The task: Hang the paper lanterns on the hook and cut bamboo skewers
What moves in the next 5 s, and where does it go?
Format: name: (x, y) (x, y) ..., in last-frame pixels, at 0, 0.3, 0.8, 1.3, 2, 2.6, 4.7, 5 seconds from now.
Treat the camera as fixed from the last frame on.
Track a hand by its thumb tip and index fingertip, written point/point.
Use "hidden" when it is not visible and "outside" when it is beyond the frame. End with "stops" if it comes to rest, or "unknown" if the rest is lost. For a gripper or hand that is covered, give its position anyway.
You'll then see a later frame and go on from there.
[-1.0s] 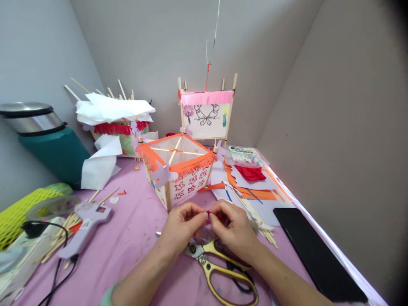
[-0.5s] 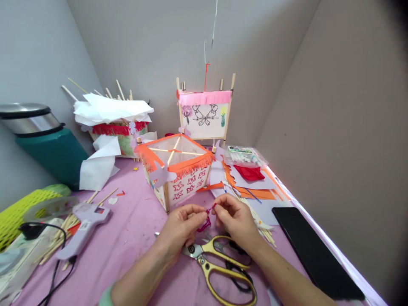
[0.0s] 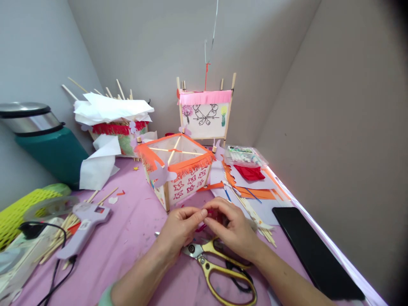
magenta string: (204, 224) (205, 225) (208, 223) (201, 221) (201, 208) (201, 203) hidden hidden
orange-fringed paper lantern: (177, 170) (177, 170) (177, 170) (177, 170) (177, 170) (177, 170) (171, 172) (163, 167)
left hand: (208, 208)/(206, 221) (208, 209)/(200, 227) (212, 213)/(207, 224) (193, 199)/(195, 203) stops
right hand: (207, 218)/(204, 213) (209, 216)/(208, 216) (213, 214)/(213, 217) (208, 220)/(205, 223) (220, 201)/(215, 206) (226, 193)/(224, 199) (205, 187)/(207, 191) (209, 195)/(214, 206)

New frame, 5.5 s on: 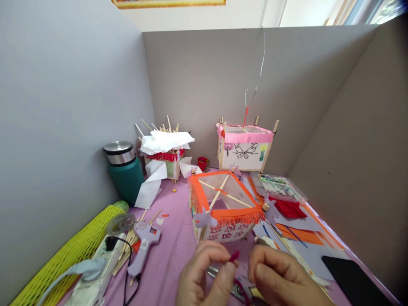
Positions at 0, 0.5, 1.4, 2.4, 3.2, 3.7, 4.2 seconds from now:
magenta string: (235, 258) (232, 246) hidden hidden hidden hidden hidden

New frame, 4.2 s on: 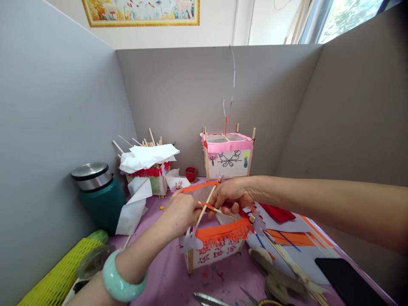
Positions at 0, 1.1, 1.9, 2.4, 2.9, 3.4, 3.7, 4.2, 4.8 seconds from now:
magenta string: hidden (206, 204) (206, 191) (207, 191) (209, 195) (209, 196) (210, 196) (208, 203) (207, 204)
left hand: (206, 209)/(210, 217) (198, 189)/(196, 195) (213, 191)/(208, 191) (214, 187)/(209, 188) (212, 193)/(206, 191) (203, 190)/(208, 193) (201, 191)/(206, 193) (189, 208)/(191, 213) (186, 213)/(187, 219)
right hand: (218, 212)/(207, 214) (225, 190)/(224, 196) (215, 186)/(207, 185) (213, 189)/(209, 191) (213, 186)/(210, 192) (211, 193)/(209, 194) (215, 191)/(212, 194) (228, 190)/(224, 195) (228, 190)/(226, 195)

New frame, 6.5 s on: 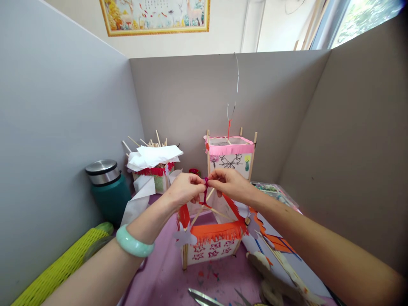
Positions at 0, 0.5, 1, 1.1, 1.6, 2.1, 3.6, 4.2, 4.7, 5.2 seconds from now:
magenta string: (206, 190) (206, 192) (205, 191) (206, 191) (207, 194) (208, 189) (191, 168) (170, 108) (200, 106) (224, 102)
orange-fringed paper lantern: (211, 229) (211, 229) (211, 229) (211, 229) (211, 229) (214, 227) (184, 211) (166, 146) (186, 130) (200, 113)
left hand: (205, 190)/(206, 189) (203, 190)/(204, 189) (204, 189)/(203, 188) (204, 190)/(204, 189) (201, 189)/(201, 188) (178, 191)/(177, 192) (152, 221)/(159, 216) (135, 163)/(137, 161) (157, 133)/(159, 132) (175, 99)/(176, 98)
right hand: (210, 185)/(208, 186) (212, 191)/(209, 193) (210, 190)/(209, 192) (211, 189)/(209, 191) (208, 190)/(207, 189) (203, 178)/(213, 185) (190, 158)/(185, 161) (170, 103)/(165, 101) (204, 102)/(200, 101) (223, 103)/(223, 104)

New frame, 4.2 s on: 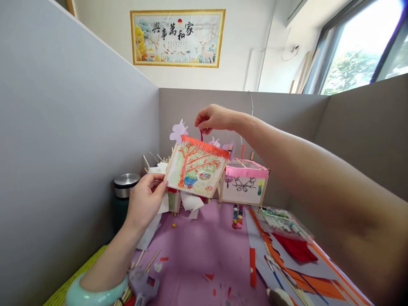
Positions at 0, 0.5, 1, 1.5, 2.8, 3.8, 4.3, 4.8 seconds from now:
magenta string: (201, 134) (224, 132) (243, 129) hidden (273, 135) stops
orange-fringed paper lantern: (198, 167) (209, 152) (222, 138) (227, 137) (222, 161) (222, 161) (229, 163) (235, 156)
pink-fringed paper lantern: (244, 183) (244, 183) (244, 183) (244, 183) (266, 179) (265, 176) (278, 176) (280, 176)
left hand: (168, 181)/(167, 178) (183, 153)/(184, 152) (203, 126)/(203, 125) (206, 125)/(206, 124) (201, 158)/(198, 153) (218, 180)/(219, 186) (227, 180)/(224, 185) (232, 172)/(231, 175)
right hand: (201, 129)/(197, 128) (224, 129)/(221, 127) (239, 130)/(239, 130) unknown

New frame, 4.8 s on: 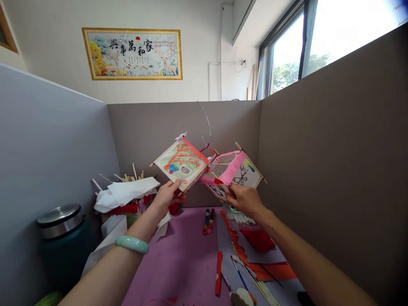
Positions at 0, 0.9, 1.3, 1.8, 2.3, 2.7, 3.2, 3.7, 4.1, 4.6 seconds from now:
orange-fringed paper lantern: (182, 165) (176, 150) (172, 148) (163, 145) (158, 142) (161, 151) (164, 151) (163, 142) (163, 142) (165, 154)
pink-fringed paper lantern: (233, 175) (215, 183) (212, 183) (210, 184) (222, 178) (217, 179) (223, 179) (222, 181) stops
left hand: (182, 181)/(183, 184) (164, 145)/(167, 146) (157, 134)/(162, 134) (146, 120)/(148, 120) (142, 121)/(140, 121) (142, 142)/(140, 142) (148, 146)/(144, 147) (145, 124)/(138, 123) (144, 125)/(138, 126) (153, 154)/(151, 157)
right hand: (228, 192)/(233, 194) (234, 183)/(239, 188) (229, 180)/(234, 185) (228, 180)/(233, 184) (244, 170)/(248, 172) (243, 173)/(243, 177) (246, 169)/(249, 173) (244, 171)/(245, 174) (242, 172)/(242, 175) (242, 174)/(245, 178)

